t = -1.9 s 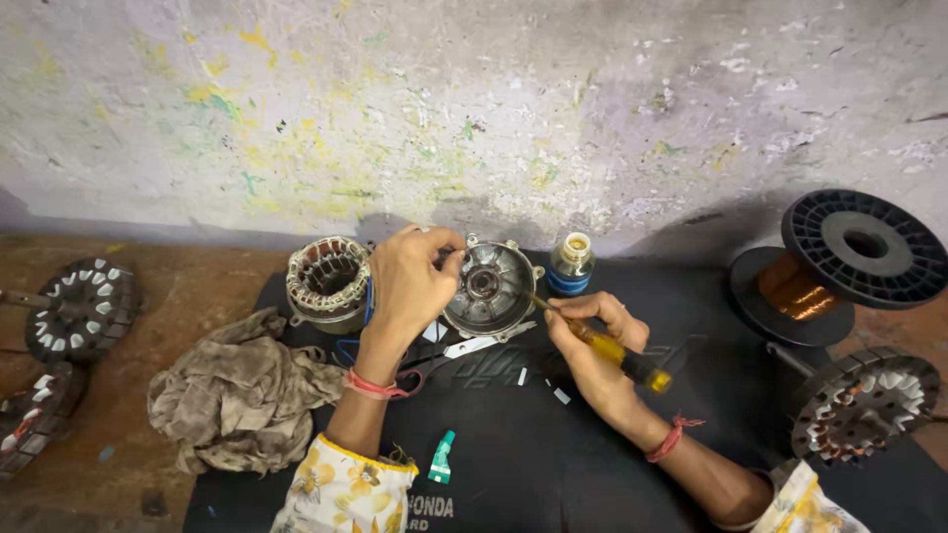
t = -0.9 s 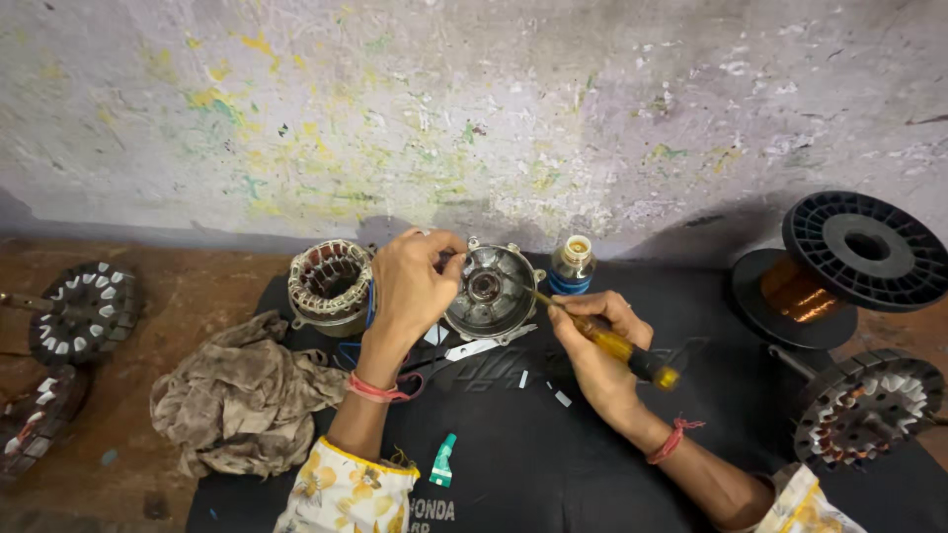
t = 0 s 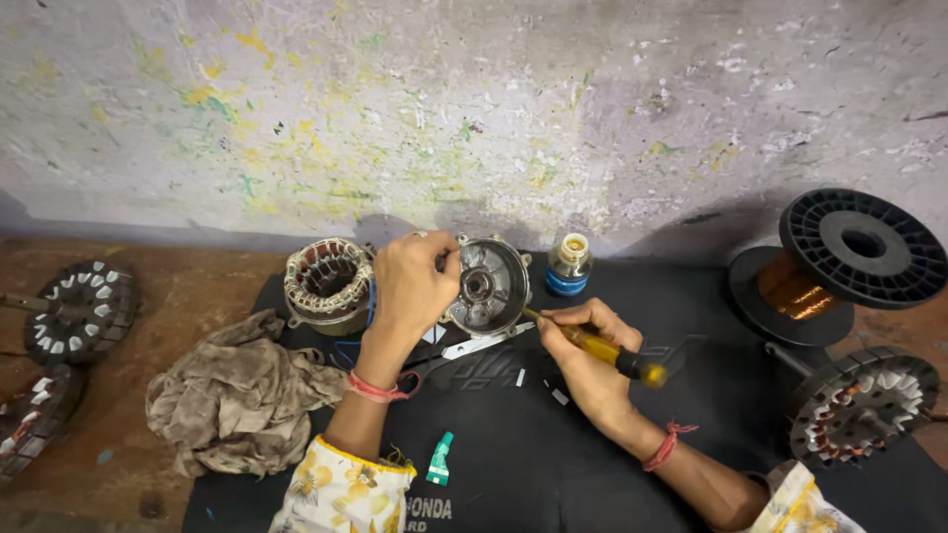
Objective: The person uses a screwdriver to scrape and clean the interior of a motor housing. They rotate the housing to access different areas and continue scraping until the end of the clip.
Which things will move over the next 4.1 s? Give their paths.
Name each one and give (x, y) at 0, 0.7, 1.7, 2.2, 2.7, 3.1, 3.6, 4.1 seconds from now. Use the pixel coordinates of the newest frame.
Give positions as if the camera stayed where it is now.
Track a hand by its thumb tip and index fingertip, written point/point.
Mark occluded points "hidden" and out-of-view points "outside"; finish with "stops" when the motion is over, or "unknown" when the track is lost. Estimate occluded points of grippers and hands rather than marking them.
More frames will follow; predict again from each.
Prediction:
yellow-handled screwdriver: (587, 342) (584, 332) (591, 322) (604, 302) (594, 320) (591, 337) (598, 336) (604, 326)
right hand: (548, 317)/(555, 321) (547, 314)/(556, 321) (564, 312)/(570, 318) (571, 289)/(583, 291) (556, 303)/(565, 304) (555, 312)/(564, 316) (558, 313)/(568, 320) (566, 304)/(573, 314)

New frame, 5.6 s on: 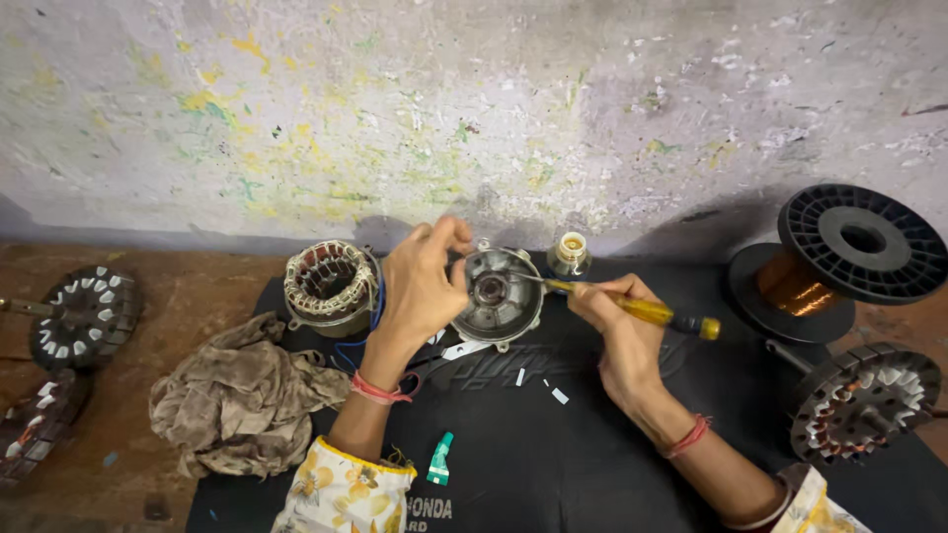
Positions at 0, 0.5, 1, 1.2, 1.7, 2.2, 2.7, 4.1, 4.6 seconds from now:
yellow-handled screwdriver: (613, 301) (603, 322) (600, 337) (597, 340) (593, 342) (591, 339) (605, 324) (594, 336) (603, 318)
right hand: (586, 289)/(595, 294) (563, 302)/(573, 304) (558, 311)/(570, 314) (557, 311)/(568, 315) (555, 316)/(567, 322) (552, 320)/(559, 328) (572, 312)/(580, 318) (555, 318)/(563, 324) (571, 311)/(579, 314)

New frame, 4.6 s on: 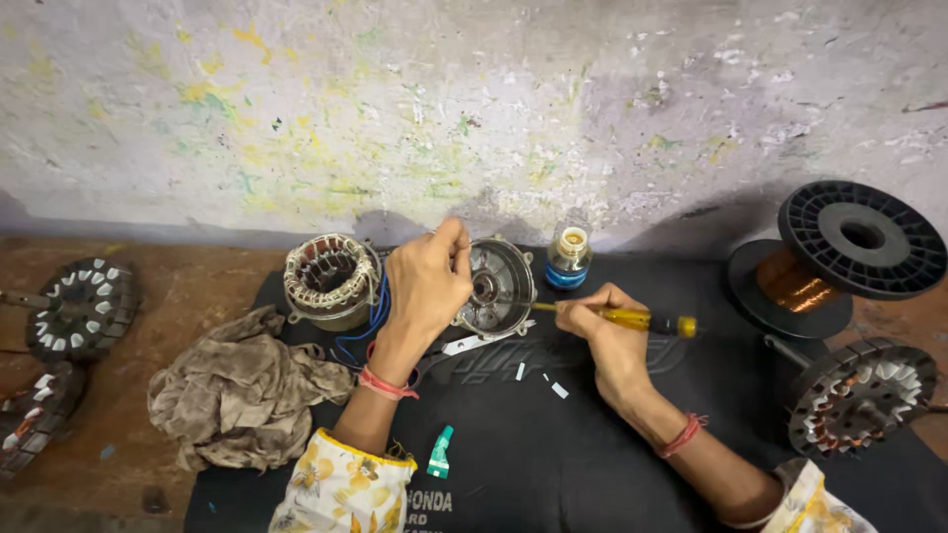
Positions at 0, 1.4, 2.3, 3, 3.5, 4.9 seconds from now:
yellow-handled screwdriver: (601, 314) (600, 330) (599, 340) (601, 347) (611, 321) (594, 336)
right hand: (570, 307)/(578, 310) (562, 308)/(572, 311) (560, 315)/(570, 317) (556, 320)/(569, 328) (569, 301)/(578, 311) (552, 319)/(561, 330)

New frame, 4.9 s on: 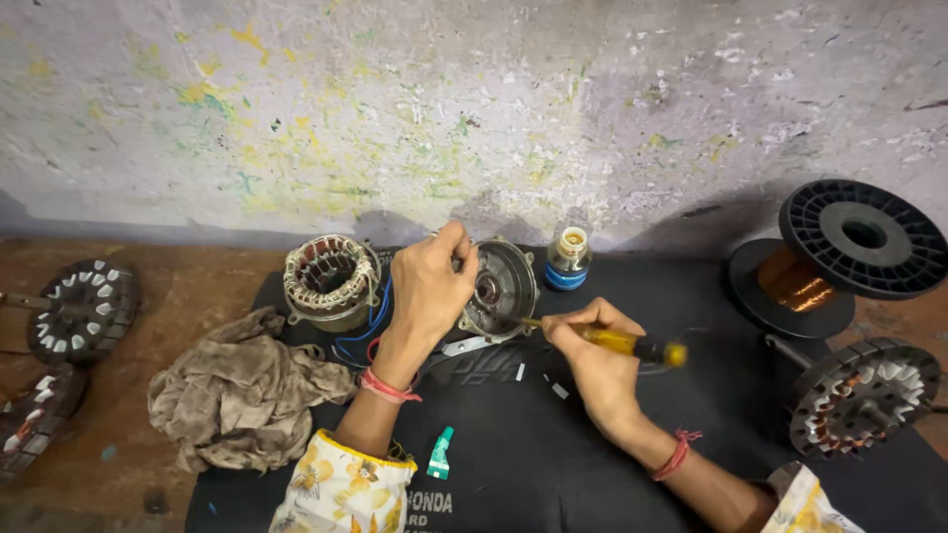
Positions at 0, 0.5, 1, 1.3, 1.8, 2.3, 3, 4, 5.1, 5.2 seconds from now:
yellow-handled screwdriver: (595, 336) (600, 320) (589, 343) (571, 358) (573, 363) (592, 336) (593, 330) (593, 335) (609, 304) (607, 306)
right hand: (553, 320)/(563, 331) (570, 309)/(577, 314) (544, 324)/(556, 327) (526, 337)/(540, 334) (530, 342)/(543, 339) (551, 318)/(564, 329) (562, 314)/(573, 325) (558, 317)/(568, 325) (573, 295)/(588, 295) (570, 296)/(585, 298)

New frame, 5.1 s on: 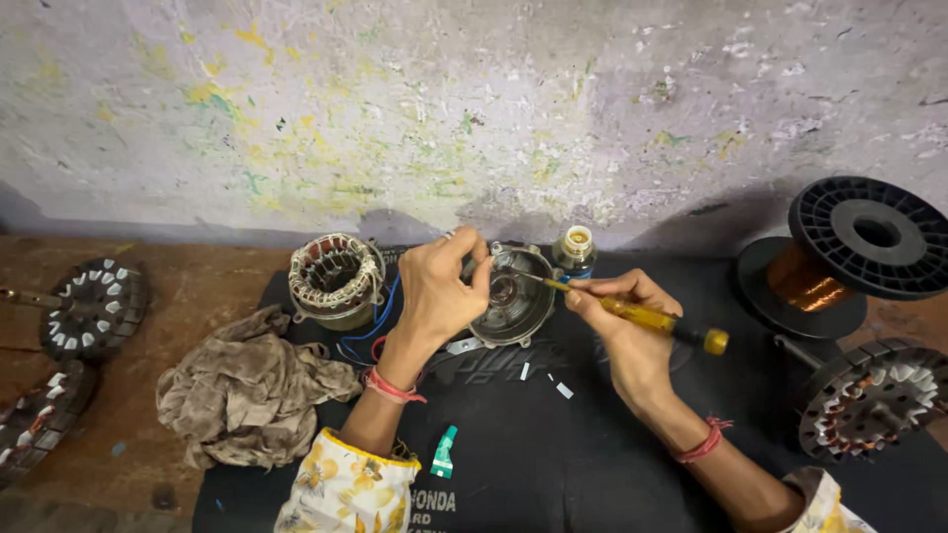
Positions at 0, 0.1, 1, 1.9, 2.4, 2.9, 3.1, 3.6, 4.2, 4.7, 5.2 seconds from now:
yellow-handled screwdriver: (613, 305) (612, 306) (604, 322) (603, 328) (598, 335) (604, 324) (600, 330) (601, 325) (603, 323) (609, 322) (611, 323)
right hand: (577, 296)/(592, 296) (575, 296)/(589, 298) (566, 309)/(576, 307) (564, 310)/(573, 309) (559, 314)/(568, 313) (563, 309)/(574, 307) (560, 309)/(570, 310) (557, 308)/(568, 306) (564, 306)/(577, 305) (571, 305)/(582, 306) (574, 307)/(585, 308)

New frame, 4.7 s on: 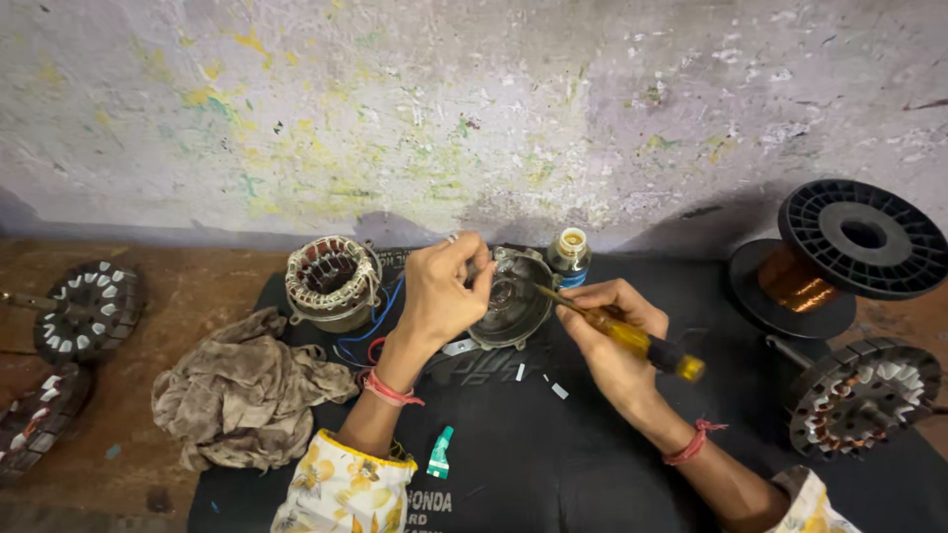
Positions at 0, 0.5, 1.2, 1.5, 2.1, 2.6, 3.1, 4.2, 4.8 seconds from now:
round metal motor housing: (505, 296) (504, 298) (503, 296) (503, 295) (504, 302) (501, 302) (488, 304) (462, 250) (450, 245)
yellow-handled screwdriver: (604, 321) (606, 322) (608, 334) (625, 320) (687, 287) (688, 285) (689, 281) (630, 272) (570, 331)
left hand: (491, 263)/(477, 266) (489, 262)/(475, 265) (482, 260)/(469, 261) (485, 264)/(480, 255) (447, 300)/(486, 283) (463, 313)/(482, 290) (462, 310)/(462, 296) (435, 209)/(432, 216) (413, 209)/(415, 211)
right hand: (567, 305)/(578, 306) (570, 306)/(580, 307) (566, 314)/(577, 316) (581, 312)/(597, 311) (653, 274)/(667, 281) (657, 274)/(669, 278) (667, 272)/(678, 275) (612, 264)/(611, 263) (532, 320)/(537, 309)

